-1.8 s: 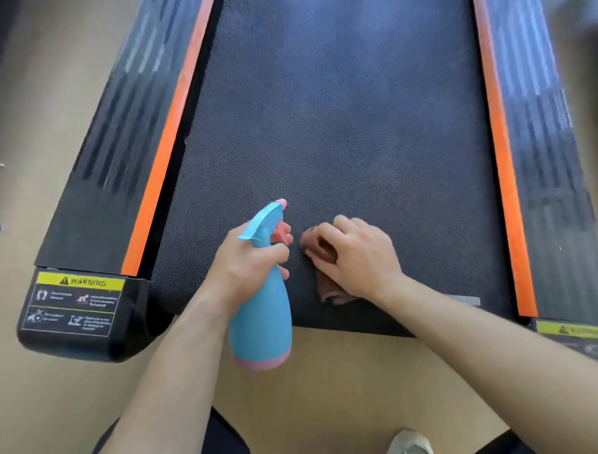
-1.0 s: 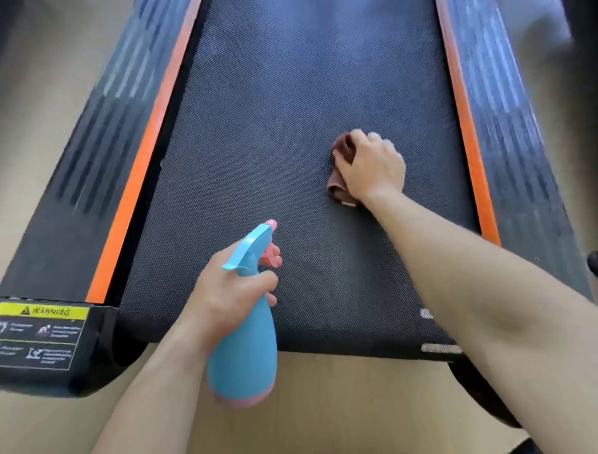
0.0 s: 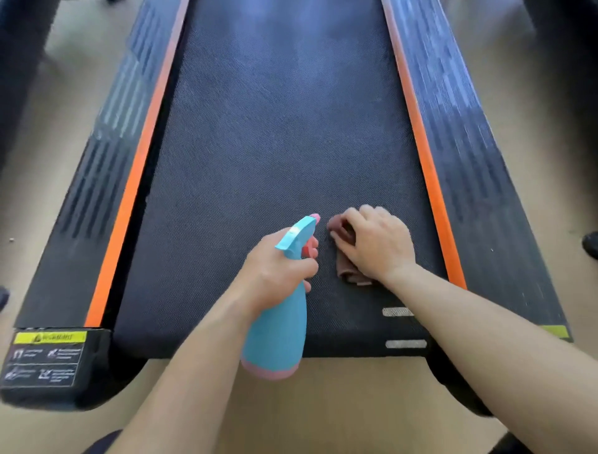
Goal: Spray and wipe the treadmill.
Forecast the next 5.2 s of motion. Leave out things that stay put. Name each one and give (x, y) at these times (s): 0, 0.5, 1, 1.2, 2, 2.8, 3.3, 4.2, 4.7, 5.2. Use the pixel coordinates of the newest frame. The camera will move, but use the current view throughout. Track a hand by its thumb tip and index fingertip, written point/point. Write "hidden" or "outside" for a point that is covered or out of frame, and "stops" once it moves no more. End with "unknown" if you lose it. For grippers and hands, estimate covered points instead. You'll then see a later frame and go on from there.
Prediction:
blue and pink spray bottle: (280, 307) (303, 319) (306, 364) (305, 365) (306, 317) (305, 227) (322, 215) (310, 206) (304, 208) (298, 206)
brown cloth: (348, 251) (361, 331) (365, 362) (374, 354) (396, 290) (389, 248) (385, 226) (379, 166) (369, 141) (341, 108)
left hand: (309, 263)/(326, 226) (346, 291)/(355, 267) (348, 342)/(353, 333) (346, 347)/(349, 336) (343, 284)/(354, 260) (329, 190)/(342, 158) (350, 177)/(354, 161) (339, 166)/(337, 157) (331, 166)/(328, 159) (316, 165)/(322, 145)
right hand: (334, 231)/(350, 225) (356, 323)/(374, 314) (360, 342)/(382, 340) (377, 333)/(400, 330) (402, 271)/(417, 267) (394, 235)/(409, 230) (389, 216)/(401, 209) (394, 150)/(398, 148) (377, 127)/(385, 126) (339, 97)/(349, 90)

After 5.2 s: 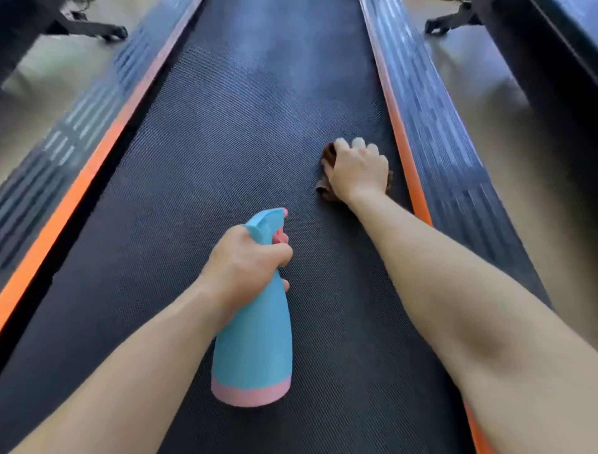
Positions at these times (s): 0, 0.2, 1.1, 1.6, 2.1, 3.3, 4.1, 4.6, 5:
blue and pink spray bottle: (258, 314) (260, 316) (205, 442) outside outside (276, 187) (281, 182) (258, 194) (207, 253)
brown cloth: (328, 174) (315, 206) (356, 327) (338, 402) (351, 418) (378, 226) (370, 183) (362, 177) (328, 314)
left hand: (288, 255)/(298, 230) (297, 262)/(300, 249) (264, 369)/(282, 321) outside/(269, 428) (284, 384)/(303, 319) (305, 150)/(313, 145) (310, 148)/(315, 144) (288, 161)/(297, 157) (246, 208)/(263, 200)
right hand: (326, 162)/(338, 155) (306, 196)/(320, 183) (358, 309)/(381, 296) (340, 376)/(363, 355) (350, 379)/(370, 364) (383, 221)/(400, 211) (383, 171)/(391, 168) (367, 164)/(381, 157) (331, 312)/(338, 286)

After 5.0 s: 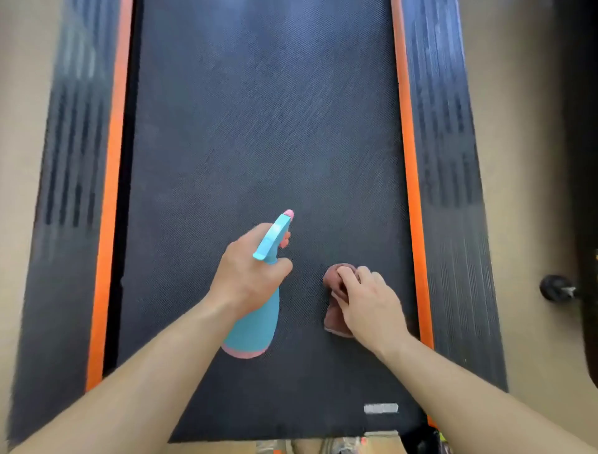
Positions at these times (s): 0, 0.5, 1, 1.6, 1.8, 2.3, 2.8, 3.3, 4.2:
blue and pink spray bottle: (260, 300) outside outside outside outside outside outside outside outside
brown cloth: (337, 301) (335, 399) outside outside outside outside (225, 445) (205, 447) (185, 451)
left hand: (282, 264)/(290, 241) (243, 420)/(259, 382) outside outside outside outside outside outside outside
right hand: (339, 298)/(345, 280) (339, 382)/(351, 369) outside outside outside outside (216, 446)/(221, 430) (202, 448)/(201, 437) (189, 452)/(178, 444)

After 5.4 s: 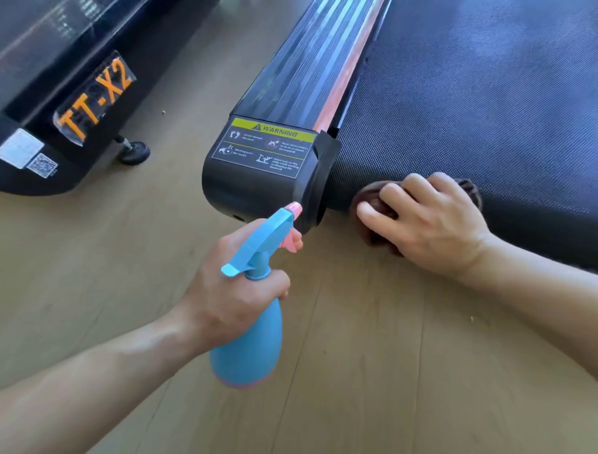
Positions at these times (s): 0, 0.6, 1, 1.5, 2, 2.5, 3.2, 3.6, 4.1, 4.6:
blue and pink spray bottle: (253, 314) (260, 313) (257, 302) (267, 293) (274, 284) (281, 276) (369, 289) (388, 297) (395, 303) (379, 310)
brown cloth: (378, 212) (354, 203) (376, 215) (359, 201) (352, 199) (358, 209) (462, 229) (498, 221) (537, 219) (571, 245)
left hand: (278, 281)/(300, 246) (288, 280)/(310, 241) (285, 267)/(304, 224) (294, 259)/(310, 215) (300, 251)/(319, 218) (311, 243)/(332, 185) (398, 265)/(424, 210) (413, 269)/(441, 220) (414, 270)/(468, 226) (421, 286)/(428, 238)
right hand: (393, 203)/(373, 198) (365, 190)/(350, 189) (389, 203)/(372, 199) (373, 188)/(359, 182) (361, 189)/(352, 182) (359, 203)/(348, 199) (493, 218)/(462, 213) (496, 201)/(504, 183) (530, 188)/(545, 172) (561, 238)/(580, 214)

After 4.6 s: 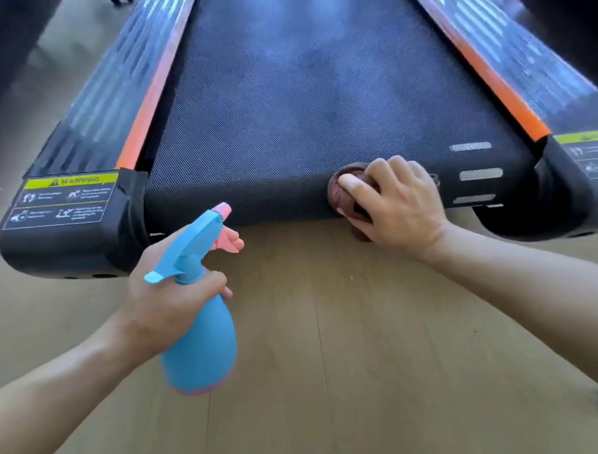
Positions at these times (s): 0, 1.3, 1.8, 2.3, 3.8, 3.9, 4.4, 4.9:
blue and pink spray bottle: (199, 314) (137, 338) (150, 340) (228, 292) (326, 246) (325, 248) (343, 251) (406, 278)
brown cloth: (353, 198) (222, 228) (286, 221) (382, 185) (443, 197) (467, 198) (465, 202) (475, 270)
left hand: (227, 278)/(233, 234) (155, 300)/(171, 239) (169, 296)/(186, 240) (262, 250)/(242, 210) (346, 211)/(352, 186) (348, 214)/(352, 190) (353, 218)/(369, 184) (432, 246)/(444, 217)
right hand: (343, 195)/(351, 172) (224, 219)/(211, 221) (292, 206)/(277, 207) (371, 159)/(393, 147) (448, 196)/(457, 171) (474, 190)/(491, 165) (471, 180)/(488, 164) (476, 252)/(487, 235)

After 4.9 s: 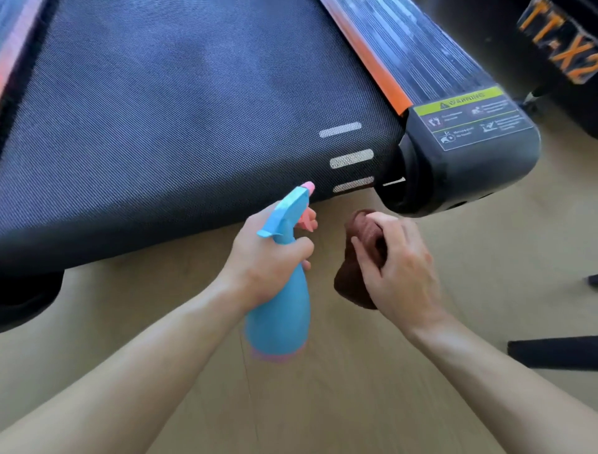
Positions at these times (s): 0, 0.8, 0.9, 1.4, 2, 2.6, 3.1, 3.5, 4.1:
blue and pink spray bottle: (281, 286) (268, 276) (262, 272) (257, 276) (249, 280) (252, 279) (256, 281) (245, 286) (236, 276)
brown cloth: (360, 259) (325, 186) (331, 199) (368, 190) (336, 201) (367, 190) (314, 212) (314, 213) (332, 156)
left hand: (304, 247)/(315, 212) (284, 235)/(296, 186) (277, 234)/(287, 189) (277, 240)/(285, 200) (261, 245)/(273, 201) (271, 243)/(281, 202) (268, 244)/(279, 201) (255, 247)/(265, 201) (250, 236)/(262, 187)
right hand: (357, 241)/(368, 220) (322, 181)/(335, 151) (334, 198)/(342, 161) (365, 183)/(379, 154) (335, 197)/(350, 158) (364, 181)/(375, 150) (313, 205)/(322, 168) (311, 211)/(321, 172) (314, 151)/(334, 139)

